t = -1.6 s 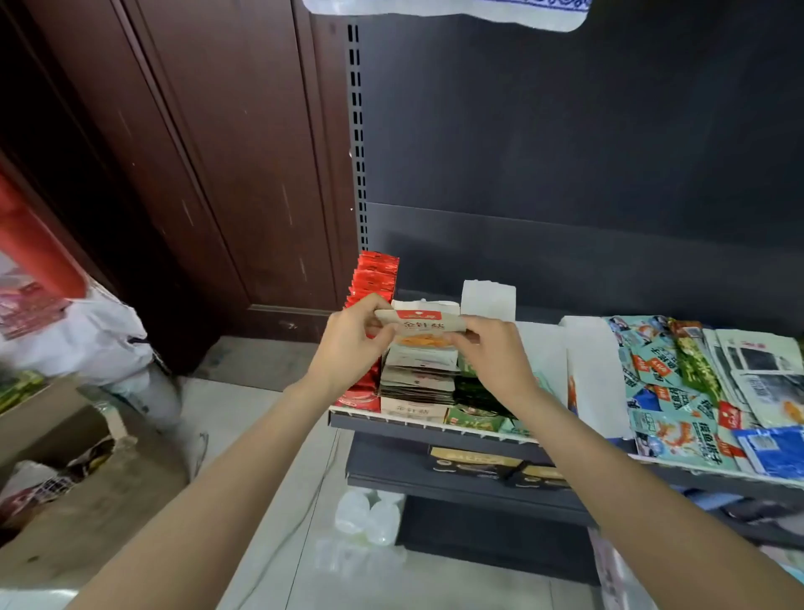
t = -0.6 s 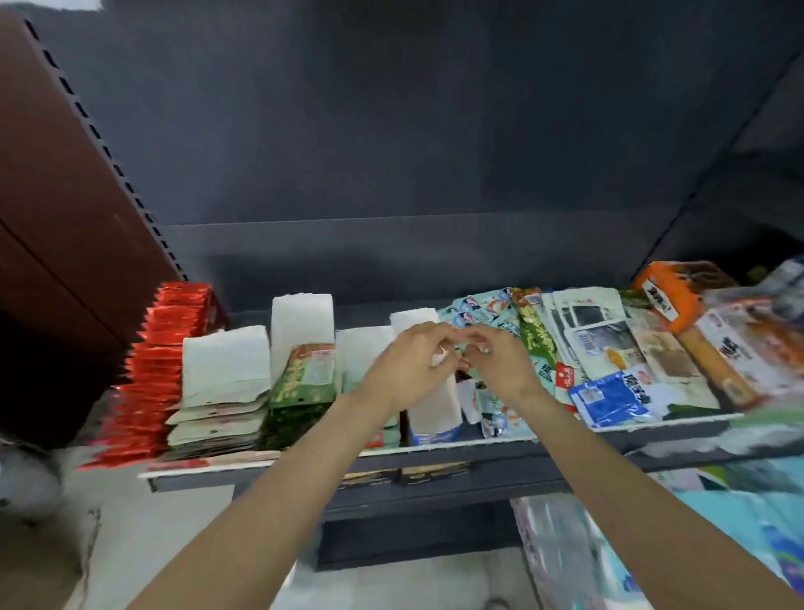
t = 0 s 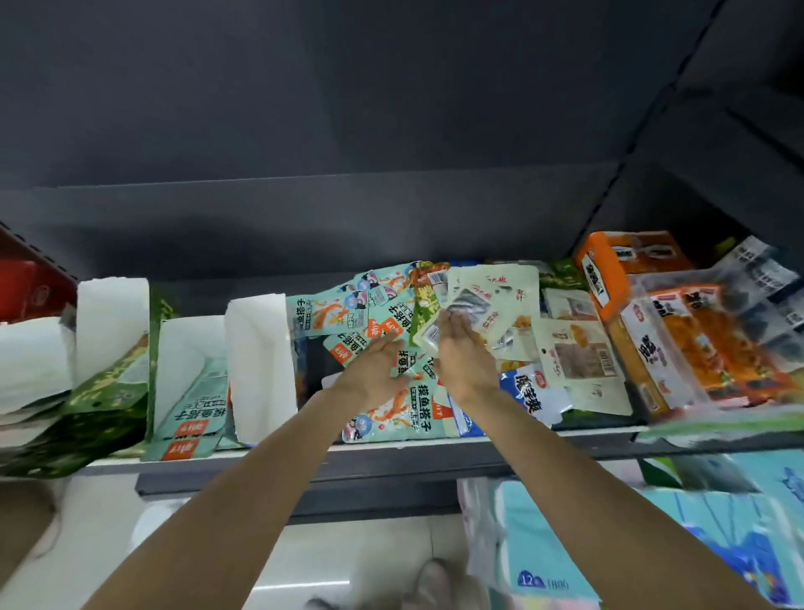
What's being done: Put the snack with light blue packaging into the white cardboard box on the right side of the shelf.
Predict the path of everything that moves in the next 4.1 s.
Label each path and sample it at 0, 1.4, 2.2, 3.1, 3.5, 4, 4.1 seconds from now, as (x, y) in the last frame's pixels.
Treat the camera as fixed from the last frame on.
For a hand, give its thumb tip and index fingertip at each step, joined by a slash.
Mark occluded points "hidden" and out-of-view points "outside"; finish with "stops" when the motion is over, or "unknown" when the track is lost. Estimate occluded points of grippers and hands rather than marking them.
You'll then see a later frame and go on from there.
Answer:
cream enoki mushroom snack packet: (470, 317) outside hidden hidden hidden hidden hidden
cream enoki mushroom snack packet: (509, 284) (509, 284) (509, 284) (470, 304) (361, 283) (75, 305) (20, 313)
left hand: (409, 374)/(402, 336) outside (145, 353)/(168, 340) (405, 348)/(394, 332) (335, 294)/(335, 289) outside outside
right hand: (446, 350)/(450, 304) outside/(8, 365) (229, 346)/(210, 333) (464, 337)/(463, 329) (392, 309)/(405, 285) (46, 364)/(68, 360) outside/(23, 371)

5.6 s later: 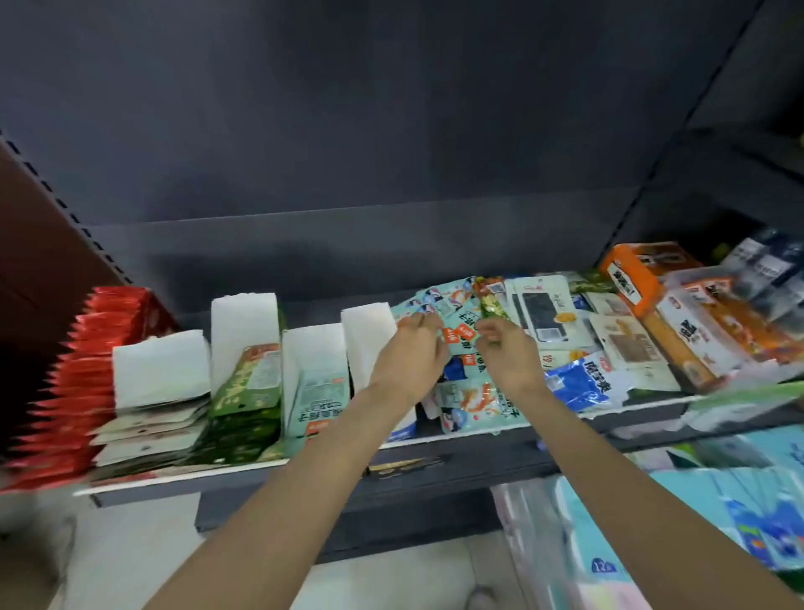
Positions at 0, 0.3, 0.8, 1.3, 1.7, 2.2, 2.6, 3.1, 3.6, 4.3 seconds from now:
cream enoki mushroom snack packet: (548, 312) (538, 309) (501, 313) (491, 330) (462, 293) (269, 293) (173, 352) hidden hidden hidden
left hand: (437, 337)/(438, 321) (474, 361)/(455, 324) (475, 349)/(462, 322) (459, 383)/(448, 346) (472, 313)/(466, 306) (228, 317)/(199, 291) (80, 382)/(70, 384) (132, 385)/(142, 374) (474, 336)/(472, 309) (533, 337)/(518, 303)
right hand: (478, 337)/(475, 323) (527, 335)/(545, 306) (538, 336)/(523, 312) (520, 359)/(510, 345) (517, 302)/(504, 299) (285, 323)/(276, 299) (160, 374)/(168, 360) (189, 374)/(176, 370) (506, 346)/(498, 323) (593, 314)/(579, 303)

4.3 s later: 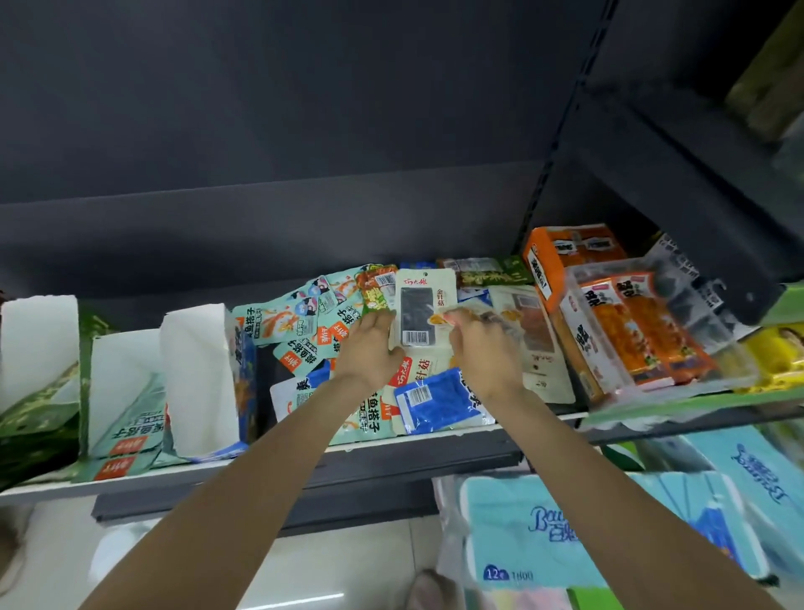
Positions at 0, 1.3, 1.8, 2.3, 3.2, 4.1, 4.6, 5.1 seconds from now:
cream enoki mushroom snack packet: (425, 311) outside hidden hidden hidden hidden hidden hidden
cream enoki mushroom snack packet: hidden (292, 344) (292, 344) (396, 302) (210, 300) outside hidden hidden
left hand: (401, 343)/(392, 303) outside outside (330, 354)/(322, 303) (211, 298)/(203, 297) outside outside (316, 346)/(307, 308)
right hand: (459, 321)/(450, 307) outside (31, 341)/(9, 336) (376, 334)/(408, 298) (265, 311)/(258, 286) outside (9, 363)/outside (372, 338)/(390, 310)

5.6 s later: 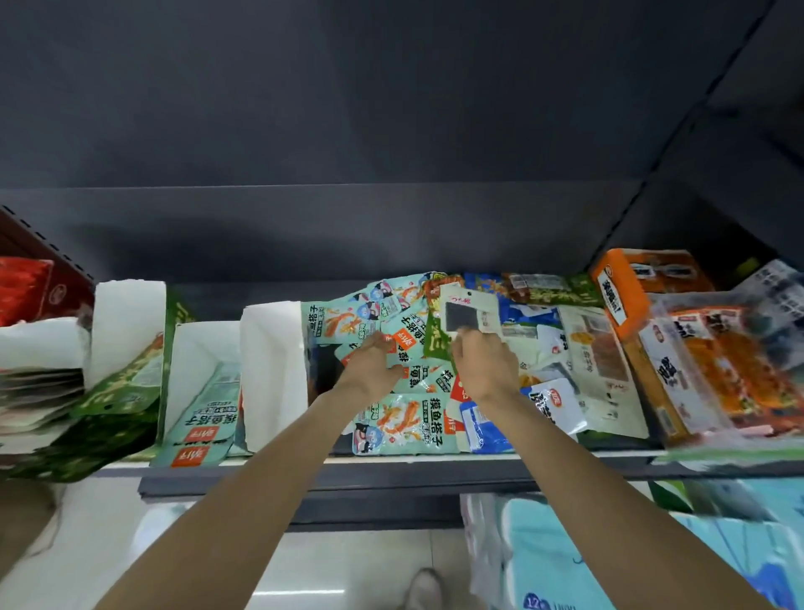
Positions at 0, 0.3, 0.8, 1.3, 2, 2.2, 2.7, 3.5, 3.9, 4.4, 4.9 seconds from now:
cream enoki mushroom snack packet: (469, 317) (429, 293) (147, 282) outside outside hidden hidden hidden hidden hidden hidden
cream enoki mushroom snack packet: (477, 389) (477, 389) (477, 389) (477, 389) (477, 389) (477, 389) (474, 383) (468, 374) (391, 321) (82, 314) outside
blue and white snack packet: (535, 407) (535, 407) (535, 407) (535, 407) (535, 407) (535, 407) (535, 407) (494, 401) (506, 376) stops
left hand: (402, 362)/(392, 336) (409, 319)/(416, 331) (107, 308)/(90, 296) outside outside outside (339, 370)/(350, 333) (419, 355)/(425, 361) (369, 285)/(368, 279) (22, 294)/(18, 309) outside
right hand: (462, 338)/(462, 345) (474, 288)/(459, 279) (176, 311)/(167, 304) outside/(16, 337) outside (23, 358)/(18, 349) (393, 359)/(410, 328) (465, 390)/(490, 334) (399, 313)/(406, 305) (137, 309)/(139, 300) outside

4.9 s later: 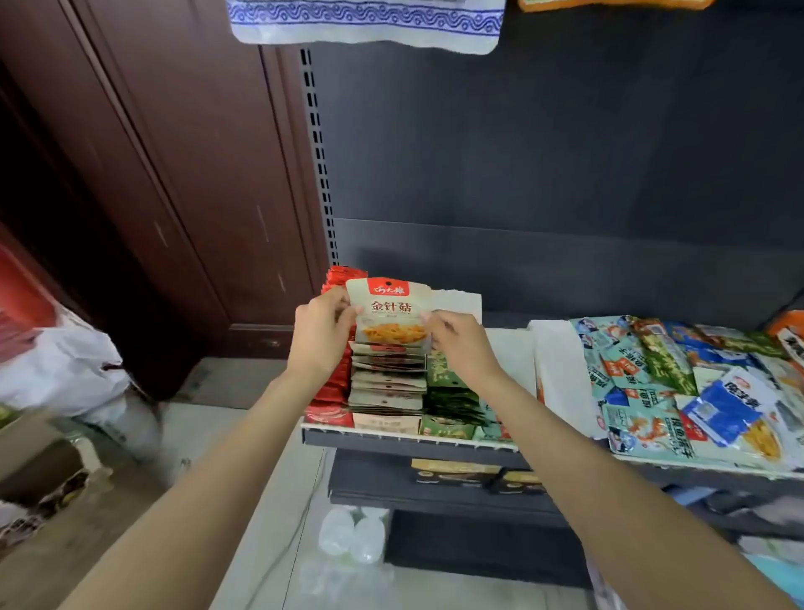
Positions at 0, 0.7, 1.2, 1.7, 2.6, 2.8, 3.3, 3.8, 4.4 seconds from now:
cream enoki mushroom snack packet: (389, 313) (404, 339) hidden hidden hidden hidden hidden hidden hidden
cream enoki mushroom snack packet: hidden hidden hidden hidden (699, 371) (640, 336) (477, 295) (394, 316) hidden
blue and white snack packet: (731, 405) (731, 405) (731, 405) (725, 405) (748, 391) stops
left hand: (357, 303)/(354, 307) (401, 331)/(402, 325) (616, 357)/(625, 347) (697, 394)/(681, 395) (707, 321)/(704, 321) (643, 315)/(618, 284) (446, 274)/(444, 270) (367, 318)/(363, 323) (424, 312)/(424, 314)
right hand: (422, 315)/(424, 343) (443, 334)/(424, 327) (647, 380)/(640, 358) (732, 422)/(734, 384) (697, 365)/(680, 345) (649, 334)/(635, 330) (497, 295)/(491, 302) (415, 320)/(411, 319) (470, 323)/(454, 318)

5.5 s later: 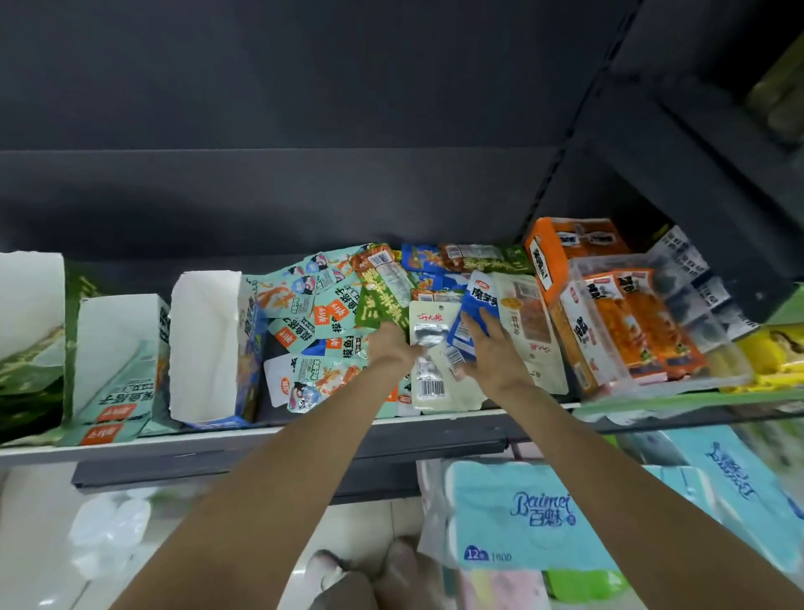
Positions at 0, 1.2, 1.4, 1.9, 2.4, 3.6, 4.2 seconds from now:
cream enoki mushroom snack packet: (433, 352) outside outside outside hidden hidden hidden
blue and white snack packet: (472, 318) (451, 315) (451, 315) (451, 315) (451, 315) (453, 290) (406, 302)
left hand: (426, 347)/(408, 355) outside outside outside outside (377, 314)/(381, 313) (188, 253)/(173, 236)
right hand: (462, 361)/(466, 308) outside outside outside outside (437, 307)/(434, 259) (246, 283)/(252, 272)

